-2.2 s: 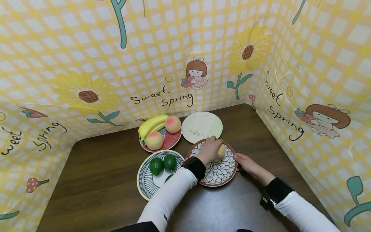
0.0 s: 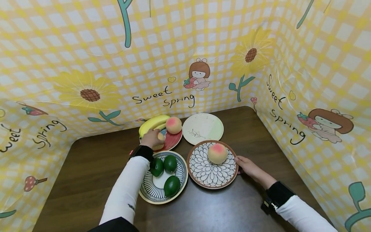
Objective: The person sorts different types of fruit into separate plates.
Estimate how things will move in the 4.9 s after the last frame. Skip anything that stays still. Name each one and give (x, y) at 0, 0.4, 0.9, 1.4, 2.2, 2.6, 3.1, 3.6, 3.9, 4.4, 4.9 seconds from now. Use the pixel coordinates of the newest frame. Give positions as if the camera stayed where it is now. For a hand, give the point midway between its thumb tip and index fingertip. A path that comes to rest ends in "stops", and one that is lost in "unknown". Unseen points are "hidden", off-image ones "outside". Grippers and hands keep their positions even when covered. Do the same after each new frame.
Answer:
yellow-pink peach: (158, 140) (159, 139) (163, 137) (187, 143) (204, 156) (204, 156) (207, 157) (207, 156) (205, 157) (208, 161) (208, 161)
left hand: (157, 136) (157, 137) (162, 134) (186, 141) (201, 153) (200, 153) (201, 152) (202, 151) (197, 144) (181, 128) (171, 120)

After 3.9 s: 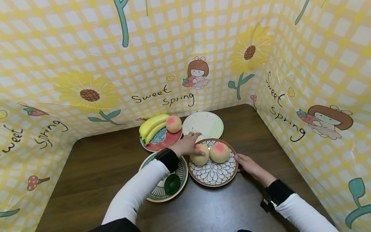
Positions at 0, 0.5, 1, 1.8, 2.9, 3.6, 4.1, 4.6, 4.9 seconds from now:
yellow-pink peach: (174, 124) (174, 124) (175, 124) (175, 126) (217, 157) (221, 175) (218, 174) stops
left hand: (197, 143) (181, 126) (171, 119) (173, 123) (214, 156) (221, 175) (219, 173) stops

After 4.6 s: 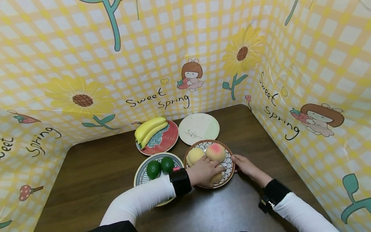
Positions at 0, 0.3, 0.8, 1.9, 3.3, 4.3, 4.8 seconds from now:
yellow banana: (148, 125) (148, 125) (148, 125) (148, 125) (148, 124) (167, 115) (192, 116)
left hand: (214, 175) (215, 174) (208, 167) (156, 134) (143, 127) (162, 116) (188, 118)
right hand: (224, 158) (224, 158) (224, 158) (224, 157) (213, 131) stops

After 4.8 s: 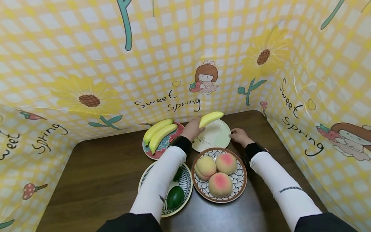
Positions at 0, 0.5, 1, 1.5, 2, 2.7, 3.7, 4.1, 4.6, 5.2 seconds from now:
yellow banana: (203, 121) (212, 129) (213, 132) stops
yellow banana: (160, 135) (160, 135) (160, 135) (160, 135) (160, 135) (160, 135) (163, 132) (162, 134) (167, 135) (175, 127)
left hand: (198, 122) (205, 132) (206, 134) (207, 133) (204, 135) (205, 136) (160, 129) (159, 134) (161, 139) (170, 132)

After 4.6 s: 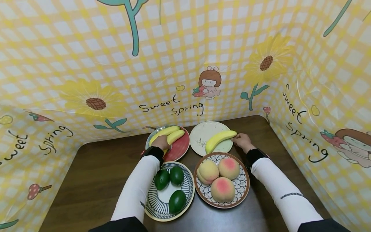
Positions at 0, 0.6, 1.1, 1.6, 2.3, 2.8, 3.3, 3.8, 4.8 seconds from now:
yellow banana: (170, 139) (178, 130) (200, 125) (208, 129) (211, 132) (211, 132) stops
left hand: (164, 142) (174, 135) (194, 129) (202, 130) (204, 130) (206, 131) (199, 122) (155, 138) (157, 138)

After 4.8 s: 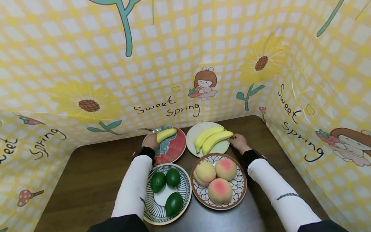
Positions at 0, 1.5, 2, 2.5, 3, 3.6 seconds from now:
yellow banana: (161, 136) (200, 128) (200, 128) (199, 130) (196, 132) (196, 132)
left hand: (153, 140) (192, 128) (191, 128) (186, 130) (150, 138) unknown
right hand: (223, 140) (223, 140) (223, 140) (224, 141) (218, 134) unknown

